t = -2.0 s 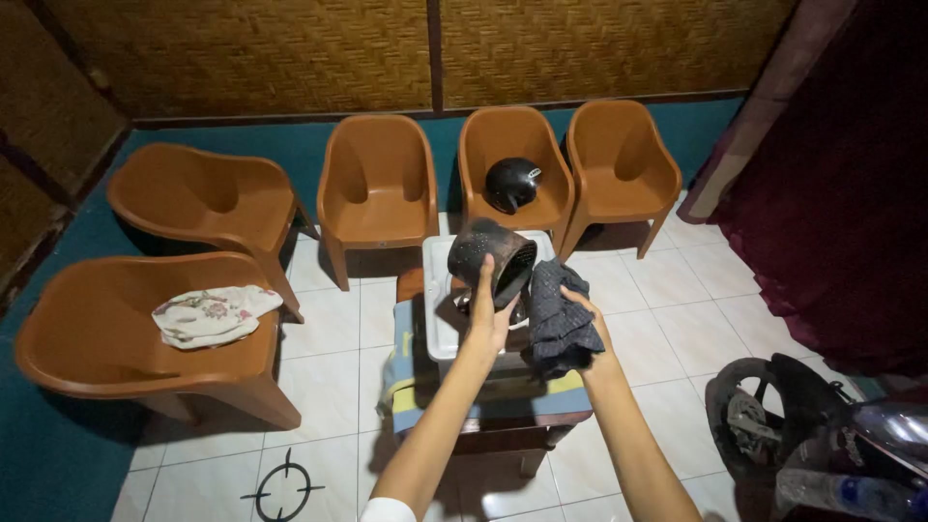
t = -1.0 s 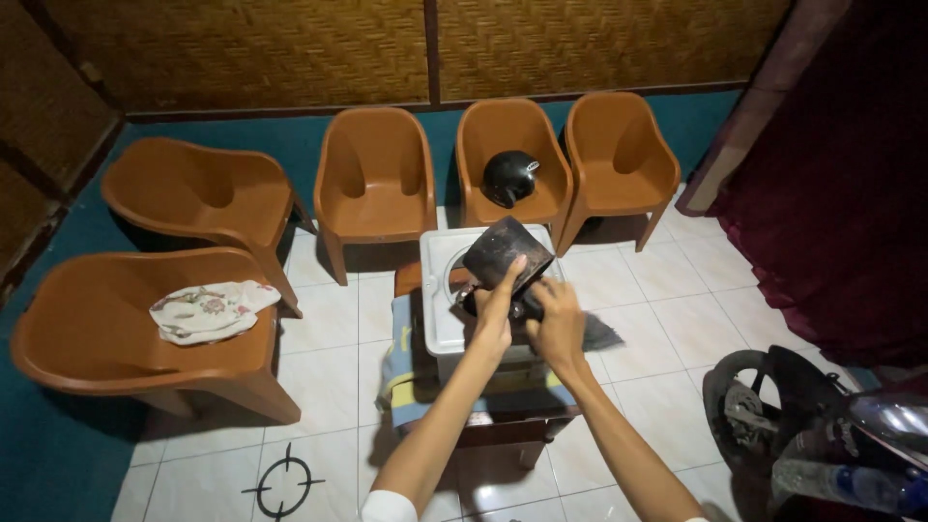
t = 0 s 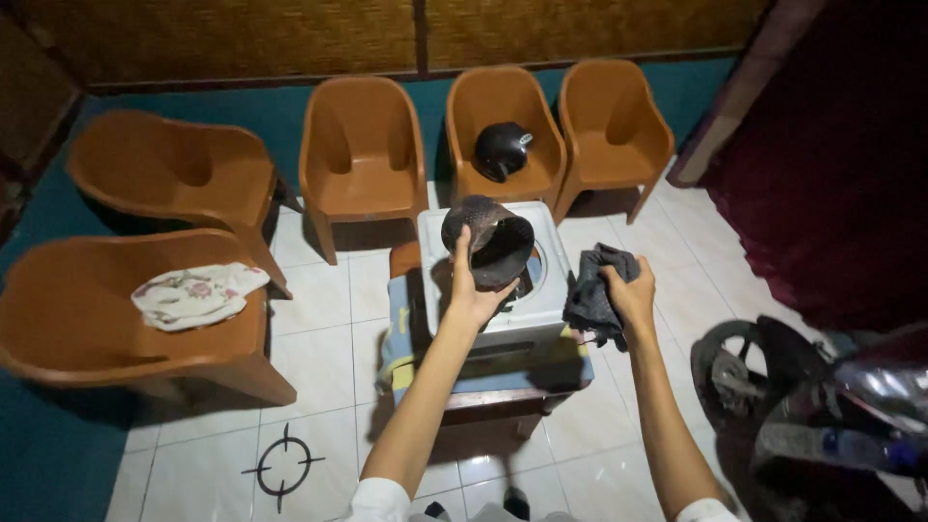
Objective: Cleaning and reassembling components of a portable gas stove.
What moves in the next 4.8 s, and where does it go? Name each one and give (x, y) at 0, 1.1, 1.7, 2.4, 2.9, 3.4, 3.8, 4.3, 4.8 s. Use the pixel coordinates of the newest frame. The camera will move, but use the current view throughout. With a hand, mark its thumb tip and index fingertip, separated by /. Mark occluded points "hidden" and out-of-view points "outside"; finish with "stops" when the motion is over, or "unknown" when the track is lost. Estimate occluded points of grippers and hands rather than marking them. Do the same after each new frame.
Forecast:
dark perforated metal burner cylinder: (489, 241) (601, 250) (575, 237) (561, 239) (557, 244) (566, 232) (539, 229) (548, 232) (562, 232)
dark grey cleaning cloth: (596, 293) (601, 330) (599, 320) (585, 319) (598, 341) stops
left hand: (462, 232)/(485, 239) (584, 243)/(602, 252) (561, 235)/(574, 237) (548, 236)/(558, 237) (541, 243)/(552, 242) (534, 233)/(558, 229) (509, 227)/(542, 233) (533, 276)/(501, 207) (558, 265)/(532, 196)
right hand: (604, 267)/(615, 263) (599, 294)/(590, 286) (588, 299)/(579, 295) (569, 308)/(576, 301) (606, 249)/(624, 245) (577, 281)/(607, 193) (543, 266)/(571, 186) (548, 259)/(573, 183) (558, 260)/(572, 179)

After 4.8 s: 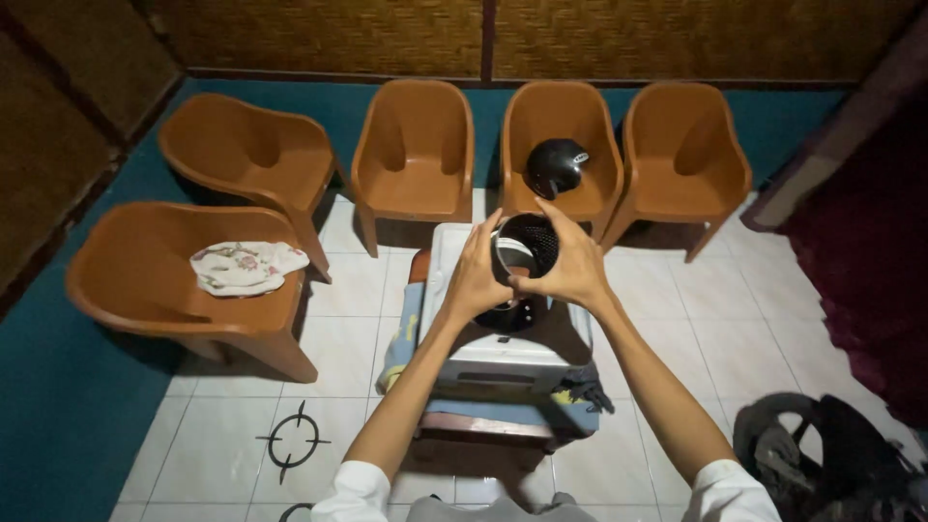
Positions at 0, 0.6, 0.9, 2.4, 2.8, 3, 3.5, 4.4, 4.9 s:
dark perforated metal burner cylinder: (525, 251) (534, 251) (519, 242) (490, 235) (492, 237) (493, 243) (494, 248) (493, 262) (494, 265)
left hand: (519, 284)/(499, 209) (550, 272)/(490, 222) (543, 258)/(474, 217) (523, 242)/(442, 245) (520, 246)/(445, 252) (523, 250)/(450, 256) (522, 256)/(447, 263) (522, 270)/(448, 275) (521, 277)/(449, 279)
right hand: (514, 280)/(543, 199) (552, 262)/(543, 193) (547, 253)/(530, 193) (519, 232)/(466, 206) (521, 232)/(462, 209) (520, 237)/(461, 212) (523, 241)/(467, 217) (524, 254)/(470, 231) (526, 259)/(472, 235)

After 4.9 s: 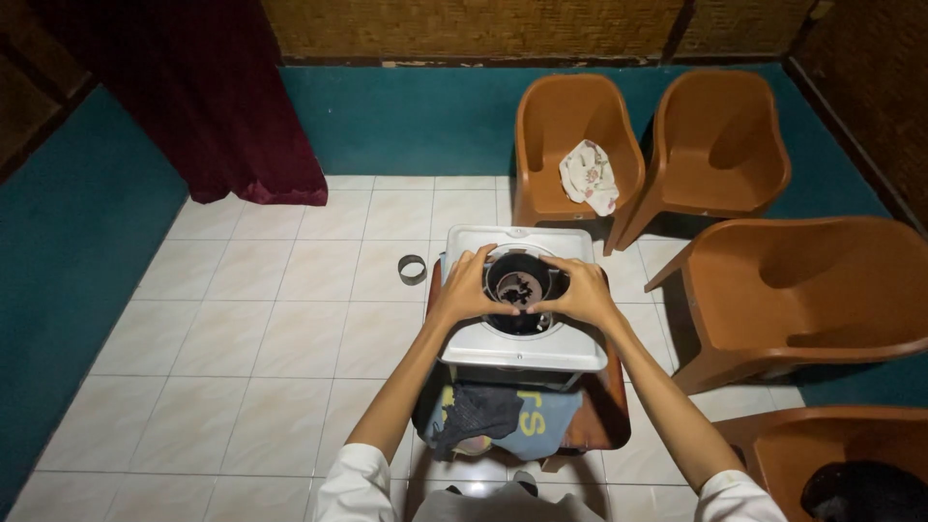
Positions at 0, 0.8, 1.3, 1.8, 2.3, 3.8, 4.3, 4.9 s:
left hand: (515, 317)/(493, 245) (511, 320)/(494, 247) (511, 322)/(495, 249) (513, 326)/(494, 254) (512, 327)/(496, 255) (513, 331)/(496, 257) (485, 312)/(484, 264) (481, 315)/(487, 273)
right hand: (530, 315)/(545, 258) (530, 325)/(540, 267) (531, 326)/(543, 266) (532, 327)/(543, 267) (531, 328)/(541, 267) (521, 338)/(520, 266) stops

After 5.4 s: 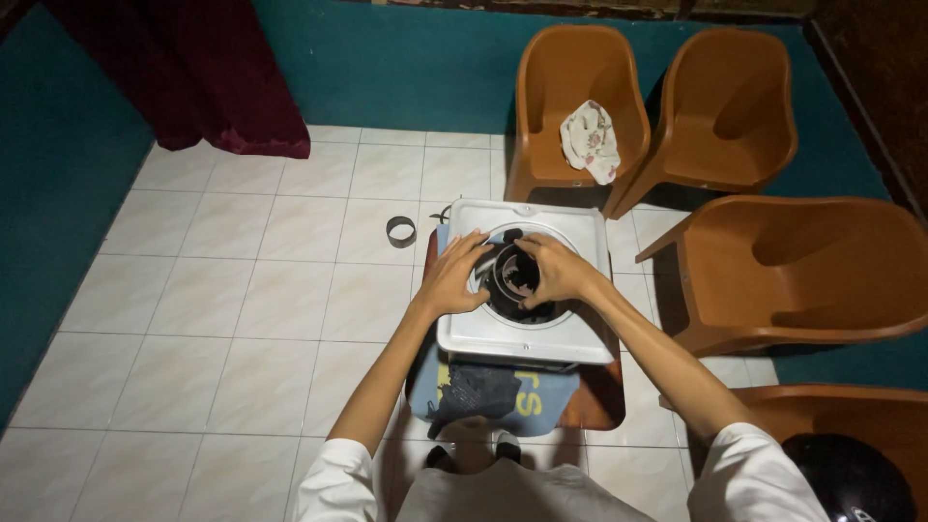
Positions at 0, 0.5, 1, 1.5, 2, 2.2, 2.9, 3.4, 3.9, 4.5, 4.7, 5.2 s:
left hand: (482, 290)/(491, 246) (482, 289)/(490, 245) (483, 291)/(490, 246) (482, 289)/(491, 247) (484, 290)/(495, 257) (497, 291)/(495, 257) (501, 306)/(496, 257) (501, 305)/(498, 256) (490, 296)/(501, 253) (502, 300)/(501, 257) stops
right hand: (529, 310)/(522, 239) (525, 310)/(521, 239) (531, 312)/(518, 241) (530, 313)/(518, 241) (528, 317)/(519, 242) (527, 315)/(518, 241) (528, 315)/(529, 252) (530, 316)/(527, 251) (513, 318)/(510, 249) stops

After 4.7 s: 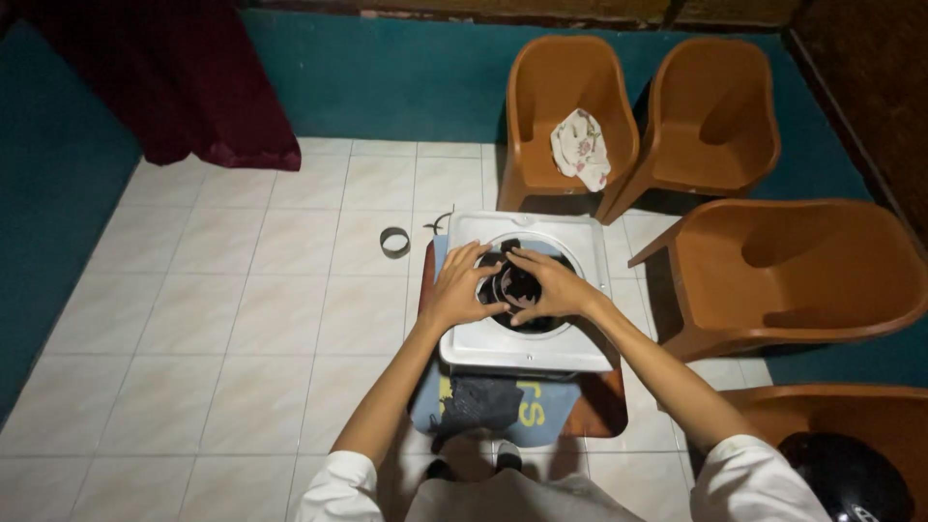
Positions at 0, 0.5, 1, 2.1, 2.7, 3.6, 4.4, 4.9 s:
left hand: (506, 310)/(499, 269) (502, 315)/(498, 271) (500, 317)/(496, 272) (502, 324)/(495, 265) (504, 324)/(498, 263) stops
right hand: (517, 327)/(510, 255) (515, 326)/(519, 254) (522, 328)/(520, 256) (533, 329)/(532, 262) (524, 331)/(519, 261) (519, 330)/(508, 254) (514, 335)/(520, 255) (517, 334)/(520, 256)

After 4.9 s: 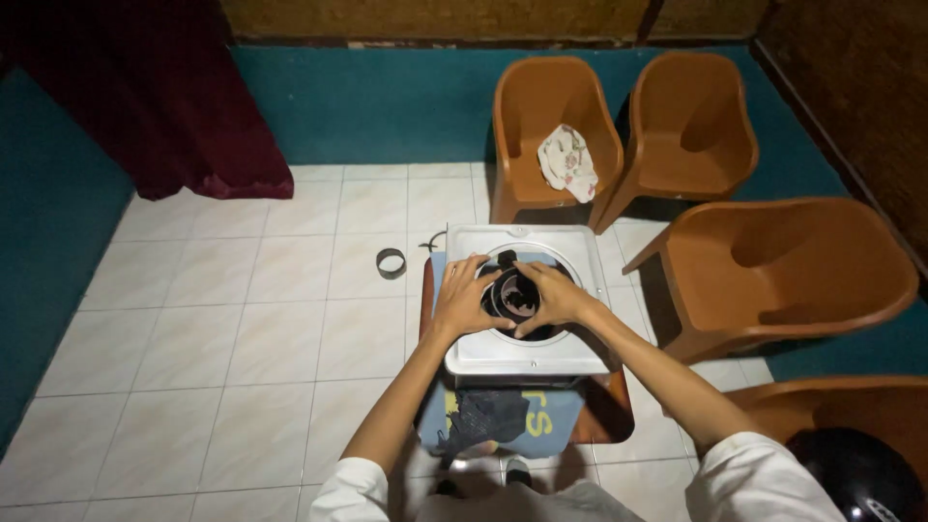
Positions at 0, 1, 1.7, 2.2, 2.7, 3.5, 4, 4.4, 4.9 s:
left hand: (511, 330)/(498, 273) (511, 325)/(502, 289) (511, 326)/(502, 291) (513, 327)/(503, 292) (516, 320)/(505, 286) (508, 294)/(502, 265) (486, 281)/(475, 250) (467, 287)/(460, 255) (379, 245)/(381, 214)
right hand: (521, 335)/(517, 259) (531, 313)/(543, 277) (526, 312)/(545, 277) (524, 316)/(544, 282) (525, 313)/(542, 280) (541, 275)/(558, 254) (540, 273)/(545, 252) (522, 277)/(530, 256) (423, 240)/(450, 211)

